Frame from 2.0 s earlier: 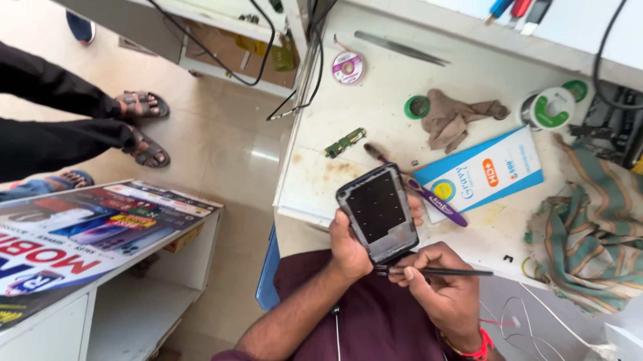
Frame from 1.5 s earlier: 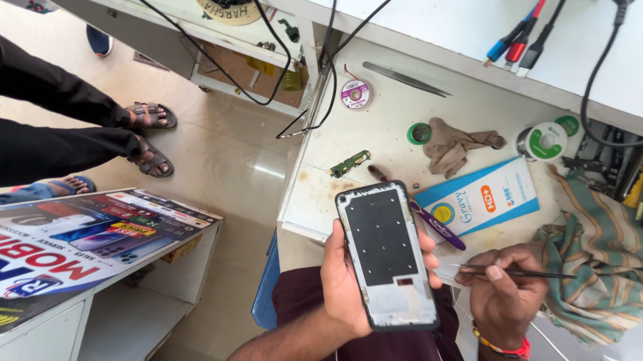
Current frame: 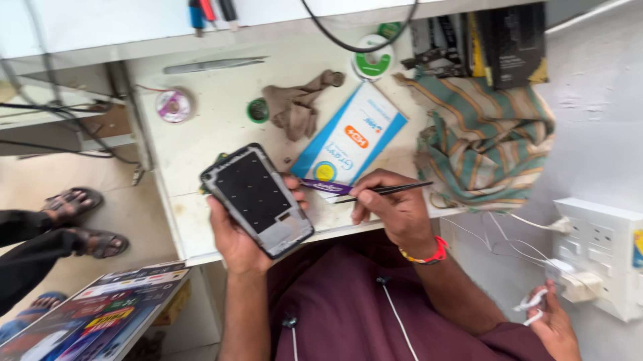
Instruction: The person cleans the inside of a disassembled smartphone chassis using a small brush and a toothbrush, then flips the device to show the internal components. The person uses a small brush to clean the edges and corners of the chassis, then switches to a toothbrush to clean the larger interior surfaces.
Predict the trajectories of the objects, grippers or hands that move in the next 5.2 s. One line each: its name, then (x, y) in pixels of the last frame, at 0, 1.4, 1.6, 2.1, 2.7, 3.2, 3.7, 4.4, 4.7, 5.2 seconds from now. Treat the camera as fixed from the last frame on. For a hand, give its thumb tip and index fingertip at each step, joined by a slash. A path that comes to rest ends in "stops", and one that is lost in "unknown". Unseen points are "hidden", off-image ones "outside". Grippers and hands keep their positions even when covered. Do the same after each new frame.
smartphone chassis: (257, 201) (234, 207) (242, 206) (243, 205) (258, 206) (269, 216) (272, 207) (279, 204) stops
black tweezers: (384, 192) (336, 196) (340, 199) (330, 197) (321, 194) (328, 202) (311, 195) (303, 204) (303, 207) (302, 210)
left hand: (205, 200)/(270, 165) (246, 204)/(263, 183) (233, 207)/(252, 185) (222, 206)/(244, 183) (226, 210)/(247, 184) (230, 205)/(248, 187) (224, 195)/(278, 162) stops
right hand: (367, 194)/(360, 194) (317, 204)/(313, 190) (321, 204)/(317, 188) (325, 208)/(320, 195) (321, 205)/(319, 186) (327, 216)/(329, 202) (307, 197)/(300, 188) (295, 207)/(292, 203) (295, 210)/(293, 207) (295, 211)/(292, 209)

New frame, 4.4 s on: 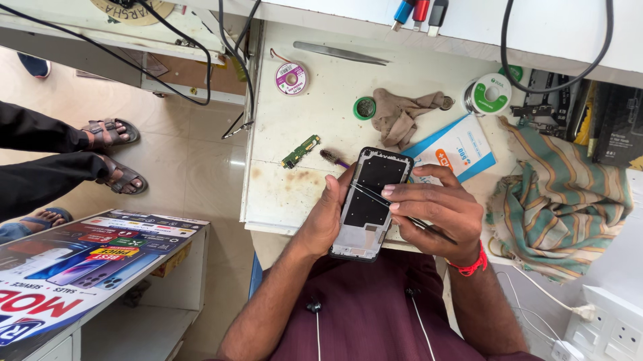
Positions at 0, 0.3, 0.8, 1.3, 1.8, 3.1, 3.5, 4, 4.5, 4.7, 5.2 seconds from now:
black tweezers: (404, 213) (401, 215) (400, 218) (401, 215) (402, 214) (411, 238) (402, 233) (398, 236) (401, 236) (403, 238) (463, 223)
left hand: (326, 178)/(379, 163) (325, 178)/(377, 164) (325, 178)/(377, 164) (326, 177)/(378, 163) (327, 178)/(381, 165) (323, 177)/(387, 163) (327, 179)/(386, 165) (326, 179)/(380, 162) (332, 178)/(381, 164) (333, 179)/(384, 166) (316, 169)/(384, 159)
right hand: (391, 212)/(396, 208) (389, 215)/(393, 212) (389, 216)/(391, 214) (391, 212)/(392, 209) (393, 211)/(394, 208) (402, 238)/(404, 219) (389, 234)/(388, 220) (385, 236)/(383, 226) (387, 232)/(383, 222) (390, 238)/(389, 228) (453, 219)/(454, 217)

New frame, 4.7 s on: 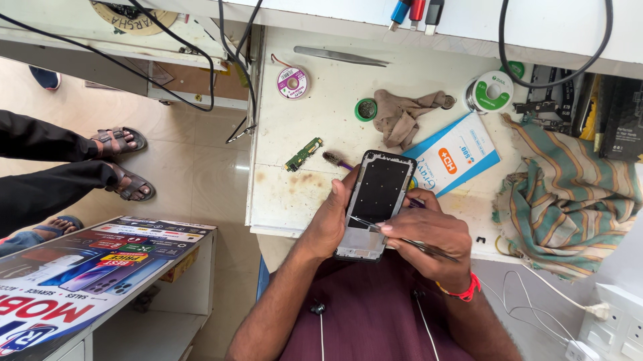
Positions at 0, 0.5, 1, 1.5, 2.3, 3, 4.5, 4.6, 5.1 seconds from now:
smartphone chassis: (375, 206) (372, 206) (372, 208) (372, 208) (370, 203) (369, 227) (350, 199) (351, 199) (345, 196)
black tweezers: (405, 239) (466, 222) (469, 224) (467, 226) (462, 233) (470, 224) (463, 187) stops
purple toothbrush: (380, 186) (380, 186) (380, 186) (380, 186) (380, 186) (380, 186) (411, 185) (407, 182) (410, 216)
left hand: (333, 182)/(385, 167) (317, 172)/(384, 161) (316, 171)/(386, 163) (317, 173)/(389, 165) (319, 166)/(382, 158) (325, 196)/(392, 191) (311, 172)/(365, 162) (312, 175)/(364, 162) (308, 175)/(354, 163)
right hand: (392, 239)/(391, 229) (456, 218)/(456, 216) (461, 219)/(457, 218) (453, 219)/(450, 220) (452, 231)/(444, 216) (459, 224)/(451, 209) (426, 203)/(426, 177) (420, 200)/(418, 173) (433, 235)/(420, 206)

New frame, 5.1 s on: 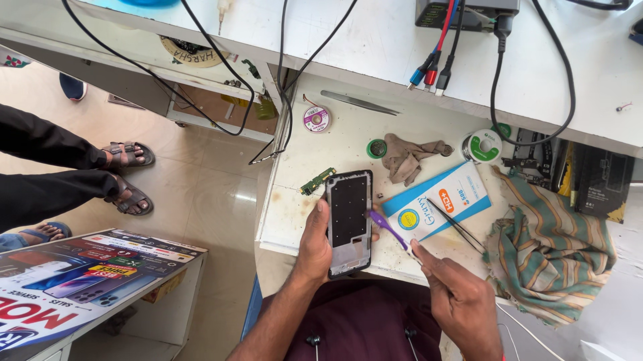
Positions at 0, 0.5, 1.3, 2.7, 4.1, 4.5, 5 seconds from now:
smartphone chassis: (349, 225) (335, 222) (322, 223) (353, 251) (360, 251) (356, 248) (360, 252)
purple toothbrush: (407, 249) (411, 289) (392, 285) (372, 288) (363, 268) (398, 240) (398, 236)
left hand: (318, 202)/(359, 195) (296, 201)/(346, 190) (275, 216)/(321, 185) (317, 256)/(363, 222) (323, 253)/(368, 225) (319, 243)/(369, 223) (324, 243)/(369, 219)
right hand: (426, 269)/(416, 240) (431, 305)/(421, 279) (398, 308)/(392, 288) (387, 303)/(381, 279) (378, 284)/(374, 260) (409, 263)/(410, 238) (407, 254)/(408, 231)

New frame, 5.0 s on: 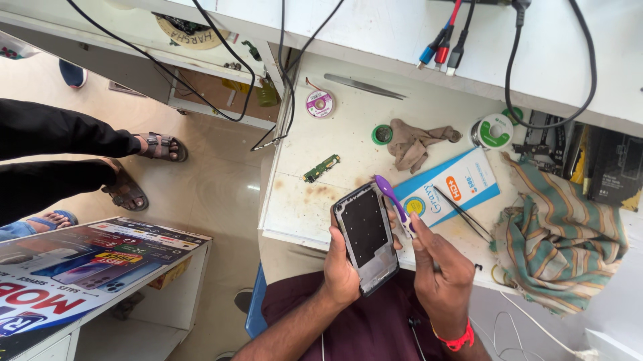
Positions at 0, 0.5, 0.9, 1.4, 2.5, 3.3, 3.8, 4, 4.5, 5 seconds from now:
smartphone chassis: (366, 238) (367, 237) (366, 237) (349, 218) (331, 206) (342, 207) (342, 211) (345, 209) stops
purple toothbrush: (405, 221) (405, 219) (409, 225) (405, 251) (409, 267) (391, 285) (436, 270) (422, 260) (430, 268) (417, 280)
left hand: (329, 228)/(375, 204) (332, 224)/(369, 201) (332, 226)/(365, 200) (313, 211)/(340, 182) (283, 207)/(334, 173) (294, 210)/(342, 177) (296, 209)/(345, 177) (301, 208)/(349, 177) (307, 210)/(337, 176) (312, 210)/(342, 174)
right hand: (414, 240)/(415, 216) (415, 240)/(416, 217) (420, 244)/(421, 219) (416, 267)/(415, 245) (417, 287)/(412, 271) (409, 300)/(400, 277) (446, 285)/(448, 264) (433, 279)/(433, 257) (443, 290)/(439, 267) (443, 301)/(429, 273)

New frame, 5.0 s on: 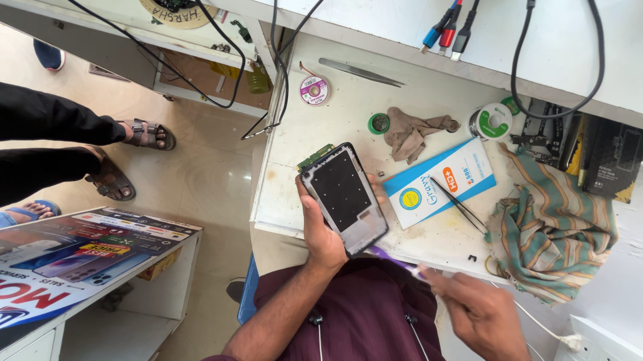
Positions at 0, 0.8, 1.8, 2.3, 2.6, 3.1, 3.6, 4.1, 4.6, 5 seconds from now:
purple toothbrush: (412, 269) (396, 275) (392, 277) (402, 269) (414, 262) (428, 257) (412, 238) (424, 243) (413, 238) (418, 203)
left hand: (306, 199)/(337, 162) (305, 192)/(349, 162) (304, 193)/(356, 167) (306, 193)/(354, 168) (302, 192)/(352, 165) (300, 191)/(343, 161) (306, 189)/(354, 164) (299, 180)/(356, 165) stops
right hand: (438, 289)/(425, 262) (415, 286)/(403, 266) (419, 291)/(405, 272) (422, 285)/(407, 261) (437, 278)/(422, 254) (446, 273)/(439, 247) (422, 254)/(425, 231) (435, 258)/(437, 238) (430, 254)/(428, 235) (429, 231)/(441, 206)

